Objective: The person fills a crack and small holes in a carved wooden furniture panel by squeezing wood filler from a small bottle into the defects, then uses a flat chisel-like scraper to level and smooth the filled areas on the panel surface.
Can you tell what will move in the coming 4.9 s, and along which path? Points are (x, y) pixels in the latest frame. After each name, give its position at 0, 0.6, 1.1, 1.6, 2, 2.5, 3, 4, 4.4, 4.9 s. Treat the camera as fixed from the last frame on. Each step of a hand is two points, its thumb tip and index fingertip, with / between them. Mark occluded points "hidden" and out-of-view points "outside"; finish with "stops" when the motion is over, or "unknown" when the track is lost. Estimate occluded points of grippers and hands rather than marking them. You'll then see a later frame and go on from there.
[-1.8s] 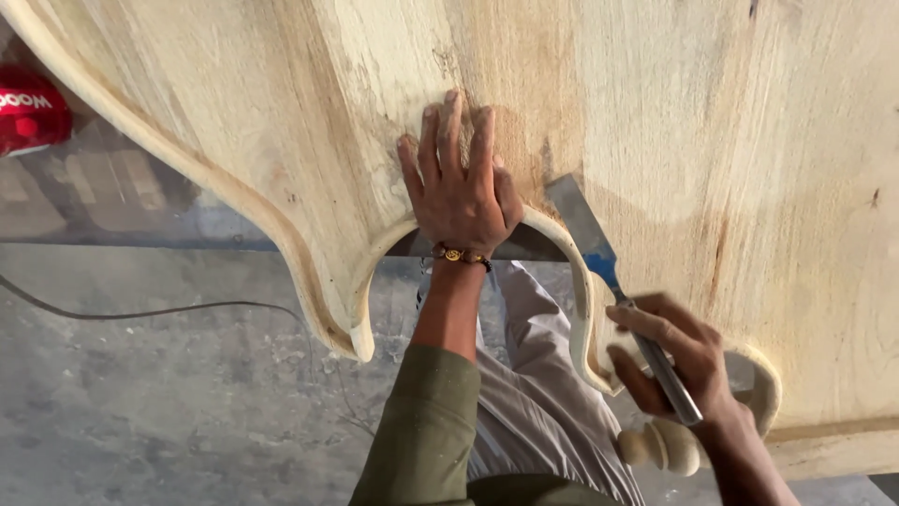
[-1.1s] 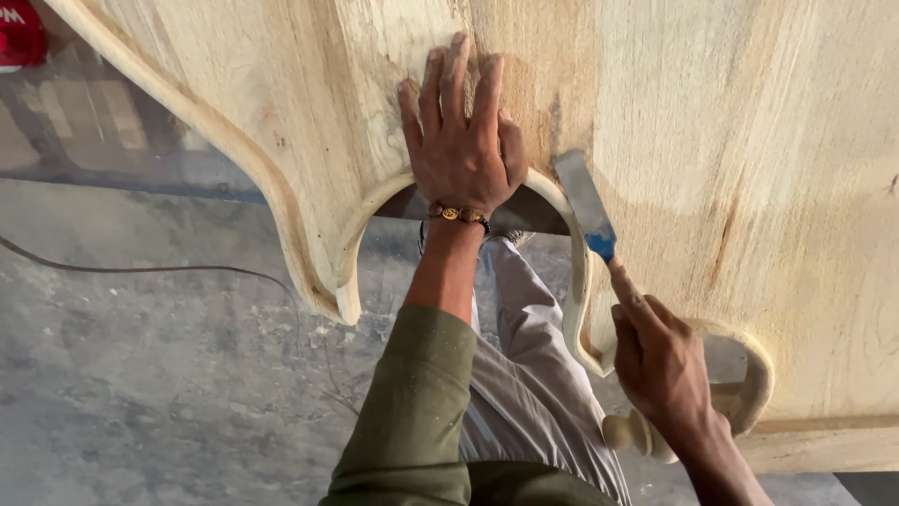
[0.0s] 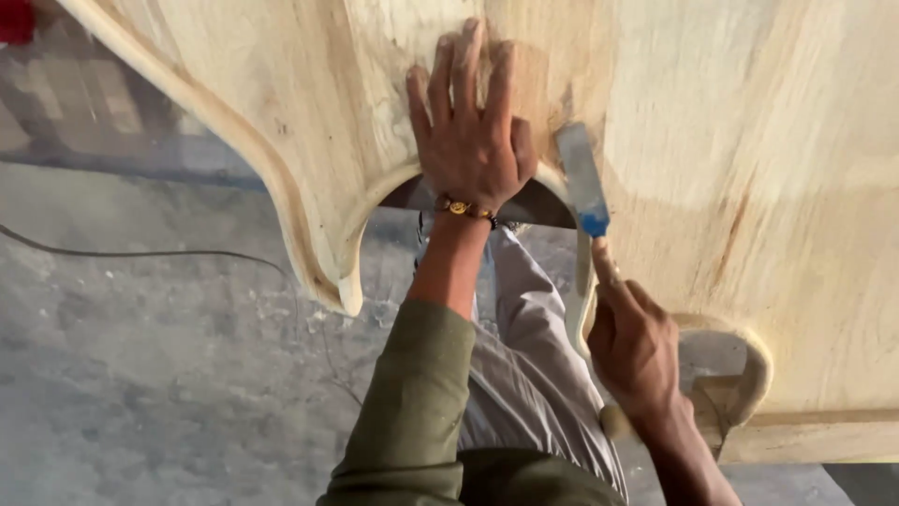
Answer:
flat metal chisel with blue neck: (597, 232) (592, 244) (593, 239) (589, 218) (591, 264) (590, 256) (590, 238) (574, 250) (578, 238) (580, 206)
left hand: (507, 124)/(502, 52) (508, 130)/(505, 55) (511, 131)/(505, 58) (511, 141)/(505, 69) (518, 143)/(508, 75) (514, 136)/(511, 64) (513, 140)/(509, 65) (512, 151)/(505, 83) (510, 154)/(507, 89) (512, 163)/(508, 97)
right hand: (610, 305)/(605, 252) (602, 310)/(598, 249) (601, 304)/(595, 246) (600, 299)/(594, 238) (600, 322)/(591, 266) (596, 318)/(596, 258) (596, 321)/(597, 260) (579, 325)/(583, 265) (585, 322)/(586, 254) (591, 296)/(585, 244)

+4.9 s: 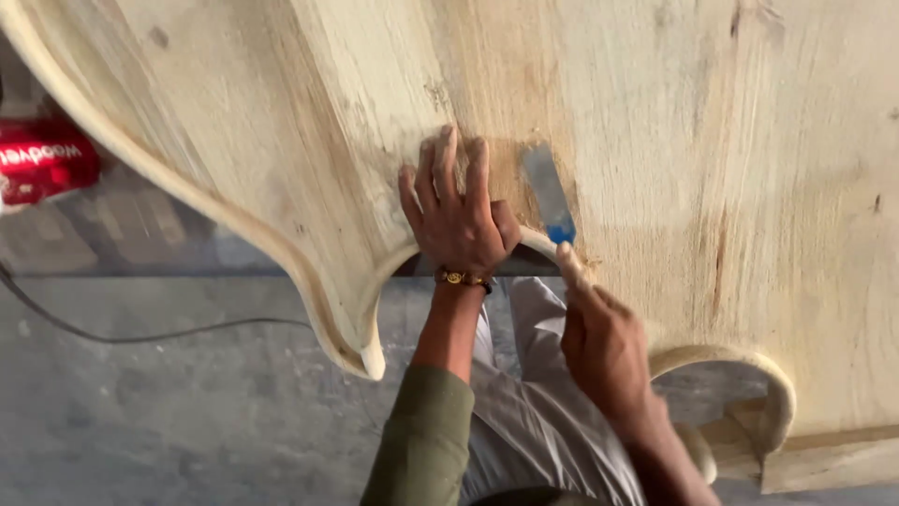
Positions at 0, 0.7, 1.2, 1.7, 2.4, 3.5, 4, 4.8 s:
flat metal chisel with blue neck: (563, 239) (667, 209) (561, 130) (564, 96) (546, 130) (577, 129) (557, 136) (575, 118)
right hand: (583, 323)/(572, 275) (768, 211)/(757, 183) outside/(597, 22) outside/(610, 52) outside/(579, 56) outside/(603, 47) outside/(595, 71) outside/(601, 36)

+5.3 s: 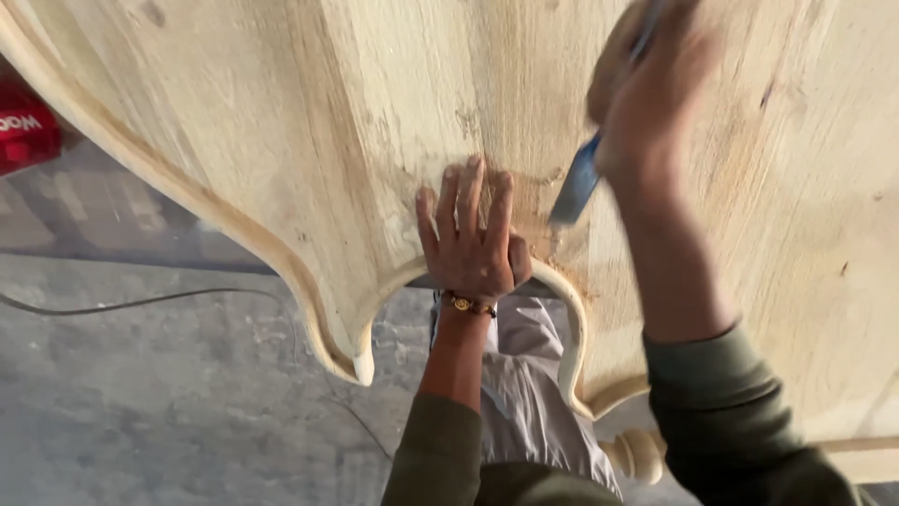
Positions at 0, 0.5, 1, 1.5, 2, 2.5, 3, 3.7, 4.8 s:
flat metal chisel with blue neck: (598, 141) (590, 183) (612, 143) (588, 181) (613, 140) (608, 146) (590, 125) (583, 121) (603, 118)
right hand: (690, 12)/(627, 79) (685, 51)/(621, 92) (744, 11)/(650, 69) (678, 45)/(616, 96) (726, 13)/(645, 69) outside/(645, 52) outside/(617, 58) outside/(628, 50) outside/(645, 29)

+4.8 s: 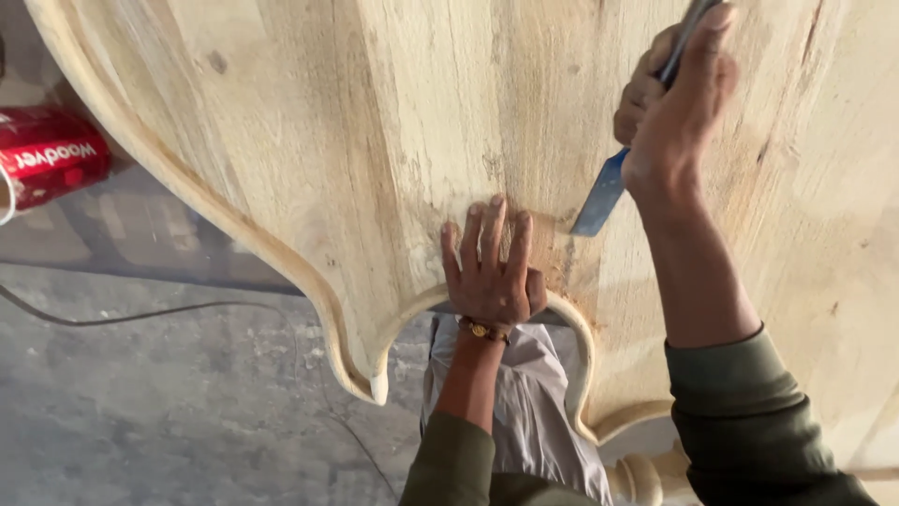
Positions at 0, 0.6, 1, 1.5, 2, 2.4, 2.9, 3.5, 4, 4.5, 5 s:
flat metal chisel with blue neck: (624, 155) (622, 158) (623, 144) (597, 178) (623, 126) (630, 130) (623, 158) (610, 155) (599, 166) (590, 157) (593, 158)
left hand: (520, 261)/(523, 210) (521, 257)/(525, 206) (518, 254)/(520, 203) (519, 250)/(518, 199) (518, 248)/(522, 197) (517, 250)/(521, 198) (517, 254)/(522, 202) (515, 252)/(520, 201) (592, 207)/(571, 192) (589, 191)/(562, 188) (589, 196)/(564, 196)
right hand: (739, 28)/(668, 78) (729, 33)/(662, 70) (726, 33)/(663, 85) (692, 41)/(634, 89) (736, 23)/(682, 83) (754, 15)/(686, 78) (739, 29)/(669, 72) (713, 21)/(650, 70) (672, 39)/(620, 87) (683, 37)/(622, 90) (690, 22)/(639, 81)

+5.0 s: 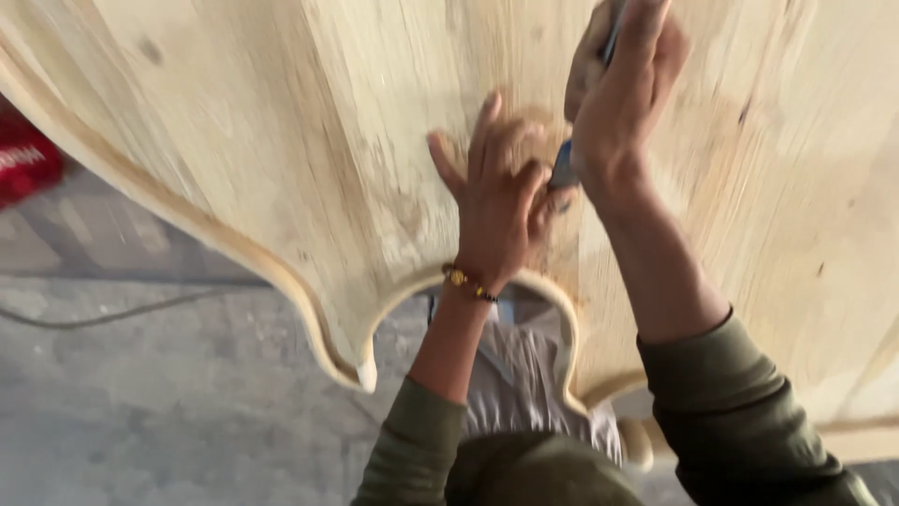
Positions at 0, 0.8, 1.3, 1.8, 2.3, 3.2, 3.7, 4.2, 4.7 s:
flat metal chisel with blue neck: (572, 145) (571, 151) (577, 182) (577, 176) (571, 171) (710, 279) (707, 250) (600, 312) (596, 305)
left hand: (571, 183)/(545, 185) (565, 199)/(541, 202) (572, 215)/(545, 219) (571, 213)/(546, 224) (572, 217)/(548, 225) (624, 403)/(610, 397) (545, 286)/(546, 273) (614, 314)/(625, 323) (595, 323)/(587, 284)
right hand: outside/(616, 60) (668, 16)/(604, 81) (663, 38)/(612, 74) (663, 16)/(607, 65) (647, 29)/(595, 83) outside/(820, 246) outside/(797, 299) (655, 412)/(642, 368) (610, 375)/(604, 325)

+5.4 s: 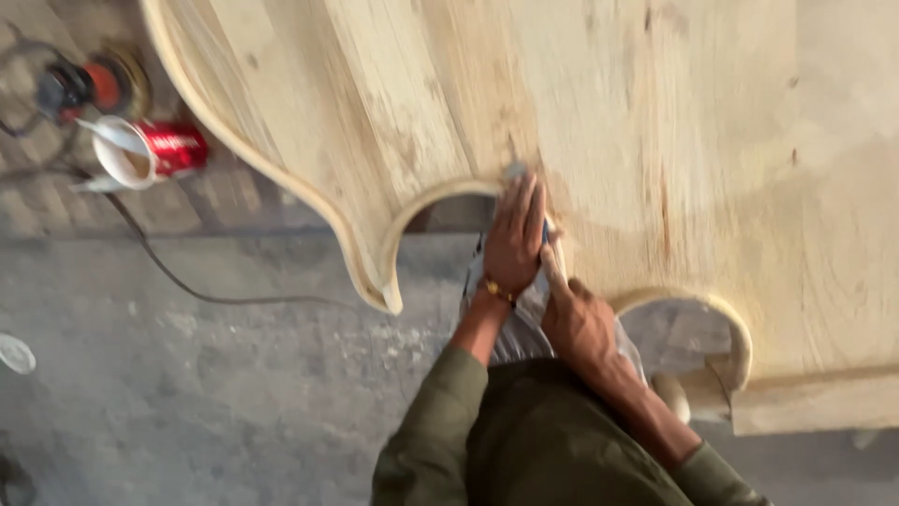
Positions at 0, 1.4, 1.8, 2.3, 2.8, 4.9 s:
flat metal chisel with blue neck: (546, 233) (536, 196) (538, 206) (532, 208) (535, 189) hidden
left hand: (561, 230)/(540, 187) (553, 192)/(530, 147) (556, 191)/(533, 144) (552, 192)/(527, 147) (554, 192)/(529, 146) (528, 156)/(504, 111)
right hand: (558, 297)/(545, 251) (546, 259)/(535, 211) (543, 266)/(536, 222) (542, 261)/(532, 218) (538, 259)/(531, 214) (556, 285)/(544, 259)

